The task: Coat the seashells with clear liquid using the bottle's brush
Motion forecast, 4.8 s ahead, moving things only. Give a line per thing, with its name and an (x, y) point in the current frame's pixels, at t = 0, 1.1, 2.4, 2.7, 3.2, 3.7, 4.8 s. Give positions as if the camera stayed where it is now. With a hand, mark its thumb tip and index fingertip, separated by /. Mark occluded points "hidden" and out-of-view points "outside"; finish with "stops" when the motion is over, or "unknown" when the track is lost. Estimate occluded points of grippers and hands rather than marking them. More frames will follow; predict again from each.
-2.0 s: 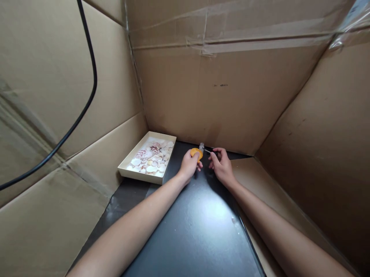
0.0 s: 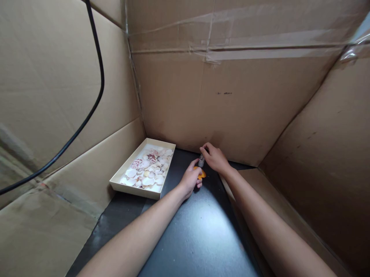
right hand: (201, 148)/(201, 150) (204, 152)/(200, 157) (204, 150)/(204, 153) (206, 149)/(204, 152) (204, 151)/(204, 152) (205, 152)/(204, 149) (204, 150)/(209, 151)

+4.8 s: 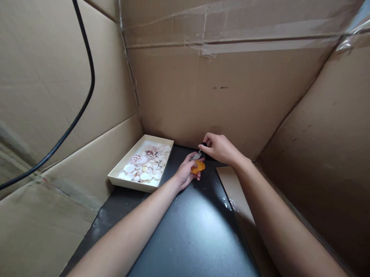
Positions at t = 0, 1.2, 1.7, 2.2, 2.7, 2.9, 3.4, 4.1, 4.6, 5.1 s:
black bottle cap with brush: (204, 145) (216, 137) (217, 150) (219, 169) (217, 169) (220, 168) (217, 170) (214, 169) stops
left hand: (198, 165)/(198, 154) (196, 160)/(196, 153) (198, 175)/(196, 161) (200, 176)/(198, 160) (203, 174)/(201, 161) (202, 173)/(201, 160) (199, 171)/(199, 158) (197, 170)/(198, 158) stops
right hand: (201, 145)/(206, 146) (213, 136)/(217, 138) (213, 151)/(215, 150) (217, 173)/(218, 167) (216, 173)/(215, 167) (218, 172)/(216, 166) (215, 174)/(213, 168) (211, 173)/(211, 167) stops

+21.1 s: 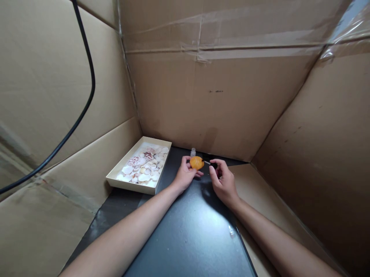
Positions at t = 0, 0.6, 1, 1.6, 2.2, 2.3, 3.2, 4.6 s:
black bottle cap with brush: (214, 166) (213, 167) (212, 167) (212, 169) (211, 170) (212, 167) (210, 172) (216, 158)
left hand: (199, 169)/(192, 161) (197, 170)/(196, 157) (198, 169)/(196, 157) (198, 169)/(194, 157) (198, 169)/(194, 158) (198, 169)/(193, 158) (199, 170)/(193, 158) (199, 175)/(200, 161)
right hand: (211, 168)/(210, 163) (208, 170)/(209, 165) (208, 170)/(208, 165) (208, 170)/(208, 166) (207, 171)/(207, 168) (208, 170)/(208, 167) (206, 172)/(206, 170) (213, 159)/(212, 155)

